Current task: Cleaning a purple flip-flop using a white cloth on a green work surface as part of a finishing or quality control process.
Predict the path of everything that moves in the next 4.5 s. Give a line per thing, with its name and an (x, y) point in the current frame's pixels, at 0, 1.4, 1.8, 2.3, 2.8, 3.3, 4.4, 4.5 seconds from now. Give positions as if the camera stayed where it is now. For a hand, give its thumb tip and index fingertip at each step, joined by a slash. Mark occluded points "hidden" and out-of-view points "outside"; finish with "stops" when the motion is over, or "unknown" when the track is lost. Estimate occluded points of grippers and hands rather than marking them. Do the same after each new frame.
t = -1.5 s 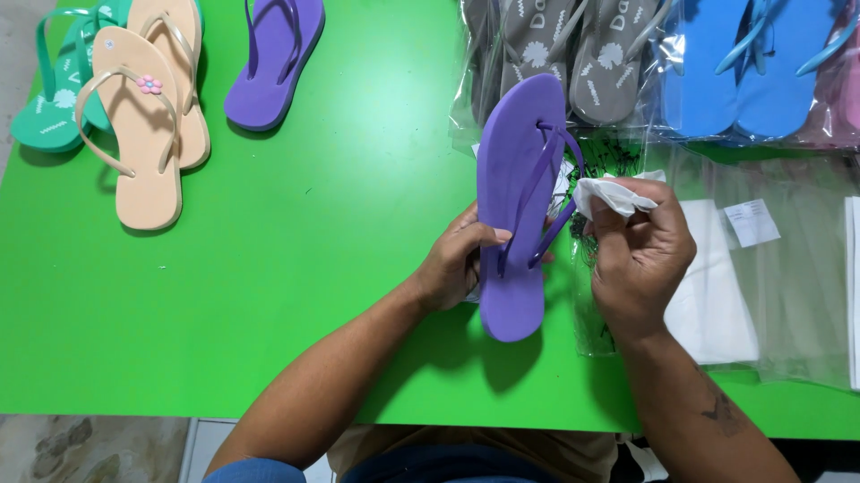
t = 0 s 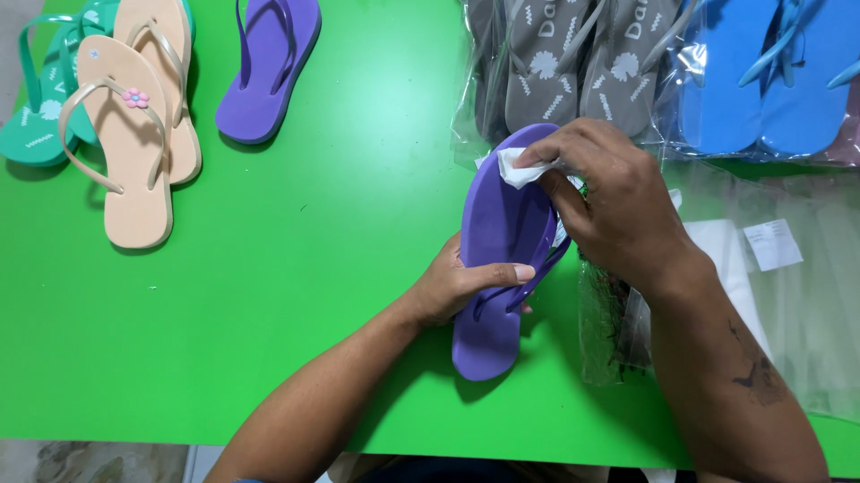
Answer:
purple flip-flop (left foot): (501, 251) (502, 260) (501, 257) (497, 259) (502, 257) (497, 253) (477, 240) (475, 238)
white wiping cloth: (523, 166) (469, 237) (532, 148) (472, 220) (525, 158) (457, 239) (526, 164) (523, 170)
left hand: (530, 274)/(527, 251) (525, 283)/(522, 256) (530, 284)/(525, 250) (523, 286)/(519, 254) (531, 284)/(524, 247) (501, 279)/(495, 244) (465, 243)/(518, 225) (463, 240)/(515, 230)
right hand: (545, 174)/(522, 161) (489, 241)/(474, 231) (547, 155)/(537, 144) (505, 213)/(480, 216) (546, 168)/(527, 149) (486, 229)/(464, 236) (544, 173)/(529, 164) (546, 182)/(526, 171)

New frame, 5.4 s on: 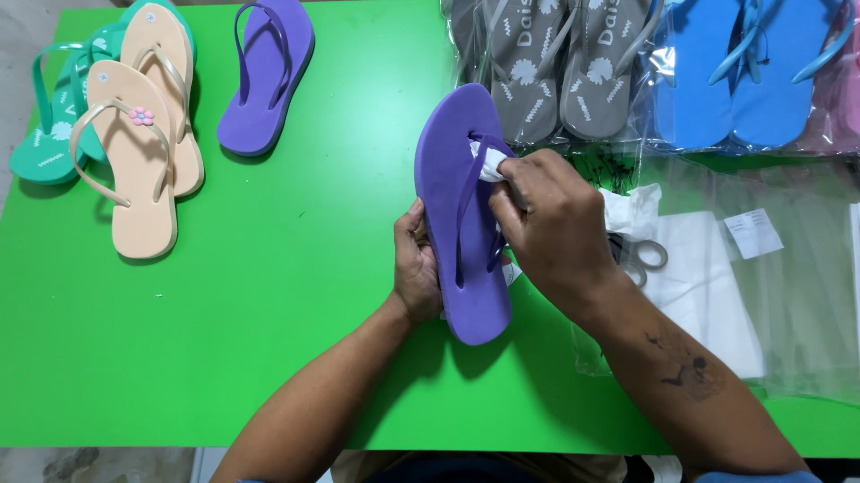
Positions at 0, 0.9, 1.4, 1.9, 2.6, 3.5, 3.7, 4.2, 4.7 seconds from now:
purple flip-flop (left foot): (464, 215) (449, 199) (446, 189) (425, 173) (395, 169) (390, 159) (392, 166) (468, 204) (449, 196)
white wiping cloth: (490, 162) (479, 184) (461, 194) (484, 190) (445, 270) (440, 270) (449, 298) (587, 96) (509, 147)
left hand: (417, 204)/(464, 189) (404, 189)/(452, 174) (410, 188)/(460, 181) (393, 173)/(449, 161) (378, 174)/(428, 164) (367, 179)/(419, 161) (366, 176)/(420, 157) (468, 214)/(457, 159) (454, 194)/(441, 154)
right hand: (504, 180)/(499, 174) (485, 202)/(482, 197) (465, 212)/(459, 200) (487, 193)/(485, 187) (459, 269)/(448, 260) (451, 274)/(448, 268) (458, 301)/(449, 298) (572, 100)/(587, 104) (506, 146)/(510, 156)

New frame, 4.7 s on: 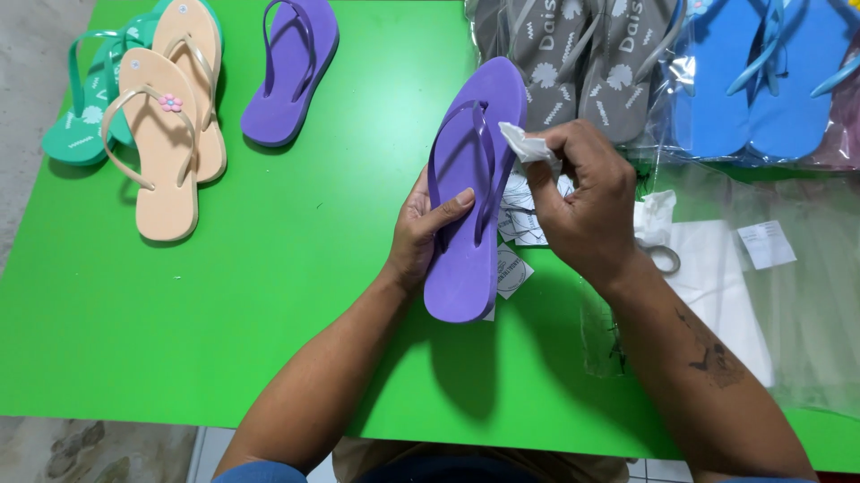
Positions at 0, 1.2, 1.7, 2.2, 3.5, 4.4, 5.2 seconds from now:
purple flip-flop (left foot): (472, 188) (438, 169) (491, 237) (495, 251) (406, 301) stops
purple flip-flop (right foot): (292, 71) (292, 71) (292, 71) (292, 71) (292, 71) (277, 68) (542, 143)
white wiping cloth: (529, 145) (472, 229) (619, 107) (591, 153) (553, 252) (431, 461) (554, 216)
left hand: (472, 190)/(460, 151) (438, 162)/(430, 164) (455, 185)/(511, 219) (479, 214)/(498, 235) (315, 112)/(262, 80) (308, 116)/(240, 99) (555, 268)/(473, 192)
right hand: (526, 144)/(530, 154) (482, 229)/(474, 225) (647, 108)/(621, 102) (636, 151)/(584, 151) (572, 257)/(545, 254) (448, 444)/(438, 455) (557, 231)/(555, 209)

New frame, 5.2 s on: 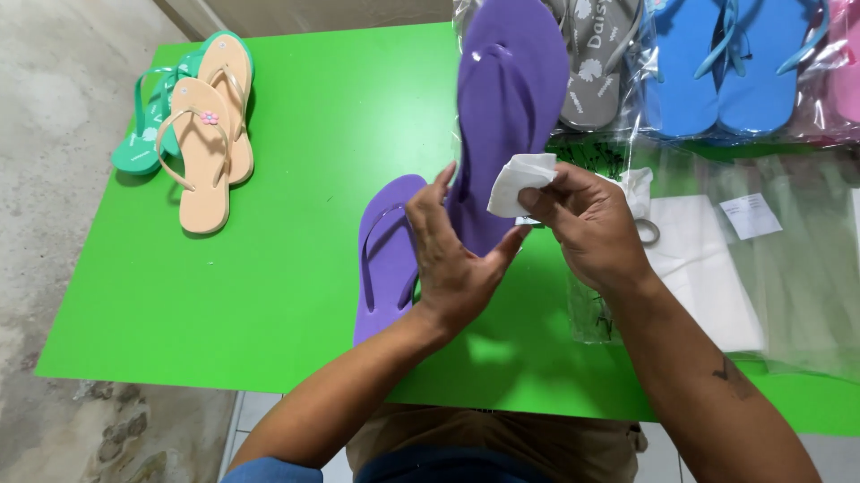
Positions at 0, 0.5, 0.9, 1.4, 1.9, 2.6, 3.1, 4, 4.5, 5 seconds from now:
purple flip-flop (left foot): (390, 264) (394, 260) (402, 207) stops
purple flip-flop (right foot): (504, 121) (505, 164) (501, 166) (484, 242) (489, 266) (461, 224) (467, 220) (466, 230) (487, 255) (496, 263)
white wiping cloth: (520, 184) (547, 171) (549, 176) (569, 172) (526, 202) (512, 214) (508, 219) (504, 237) (513, 212) (537, 193)
left hand: (524, 230)/(446, 164) (459, 294)/(398, 219) (439, 184)/(403, 146) (496, 186)/(480, 201) (503, 210)/(497, 212) (454, 168)/(449, 188) (425, 201)/(449, 187) (446, 208)/(452, 181) (479, 214)/(489, 190) (485, 209)/(510, 200)
right hand: (522, 196)/(521, 178) (545, 177)/(544, 175) (544, 182)/(541, 179) (569, 177)/(568, 176) (519, 200)/(520, 194) (509, 217)/(511, 207) (510, 224)/(516, 209) (495, 232)/(490, 220) (513, 214)/(512, 208) (533, 191)/(533, 174)

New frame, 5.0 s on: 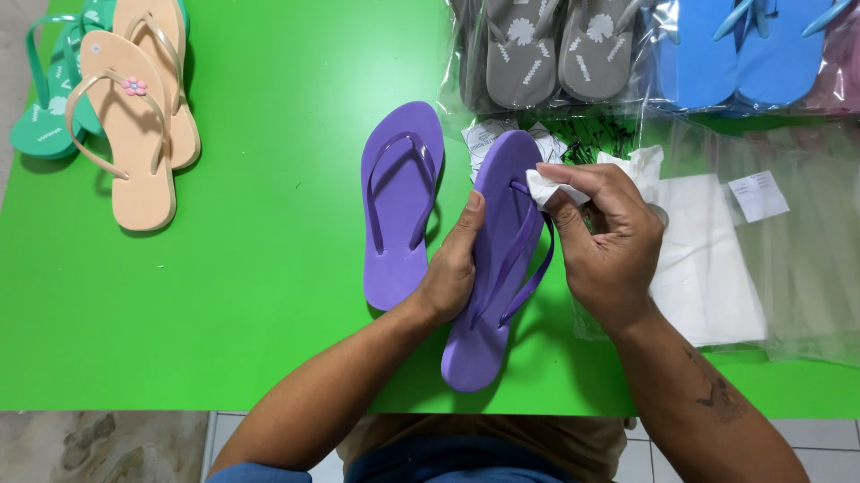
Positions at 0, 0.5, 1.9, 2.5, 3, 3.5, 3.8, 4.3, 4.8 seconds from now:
purple flip-flop (right foot): (497, 262) (478, 244) (483, 240) (467, 229) (468, 224) (487, 253) (494, 272) (477, 244) (460, 230)
white wiping cloth: (552, 189) (498, 235) (505, 242) (476, 265) (551, 202) (581, 174) (555, 172) (533, 186) (531, 203)
left hand: (487, 204)/(511, 188) (446, 194)/(464, 177) (434, 204)/(457, 178) (403, 197)/(437, 176) (450, 184)/(462, 156) (521, 227)/(513, 188) (513, 216)/(537, 216) (460, 176)/(497, 180) (446, 152)/(479, 171)
right hand: (548, 188)/(547, 166) (508, 237)/(493, 229) (515, 243)/(500, 220) (486, 271)/(473, 257) (558, 209)/(565, 184) (587, 179)/(590, 153) (583, 176)/(558, 156) (550, 195)/(533, 168) (551, 205)/(534, 195)

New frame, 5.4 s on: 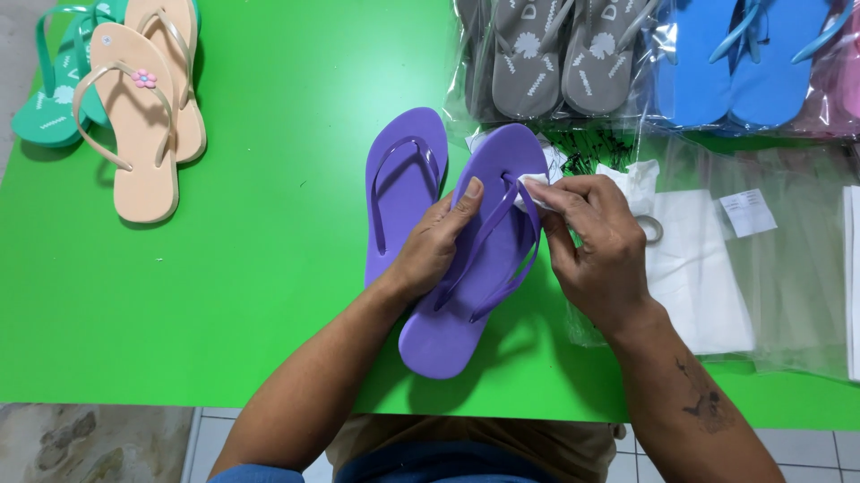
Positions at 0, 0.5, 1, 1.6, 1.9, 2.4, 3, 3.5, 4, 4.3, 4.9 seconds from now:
purple flip-flop (right foot): (480, 251) (459, 223) (485, 229) (448, 207) (442, 191) (457, 160) (425, 138) (444, 147) (396, 136) (431, 148) (444, 162)
white wiping cloth: (533, 193) (498, 226) (521, 209) (477, 255) (473, 258) (489, 237) (456, 262) (488, 229) (456, 269) (479, 236) (532, 212)
left hand: (493, 183)/(519, 206) (423, 162)/(458, 160) (461, 187)/(507, 175) (403, 181)/(480, 180) (412, 179)/(462, 147) (434, 182)/(500, 174) (402, 164)/(476, 161) (424, 169)/(487, 164) (373, 168)/(442, 151) (410, 175)/(477, 171) (481, 194)/(469, 178)
right hand: (545, 203)/(529, 181) (511, 233)/(502, 223) (524, 219)/(525, 199) (480, 258)/(470, 241) (476, 264)/(466, 243) (492, 244)/(486, 221) (474, 262)/(454, 253) (497, 231)/(485, 218) (464, 271)/(452, 256) (489, 242)/(479, 224) (531, 219)/(533, 197)

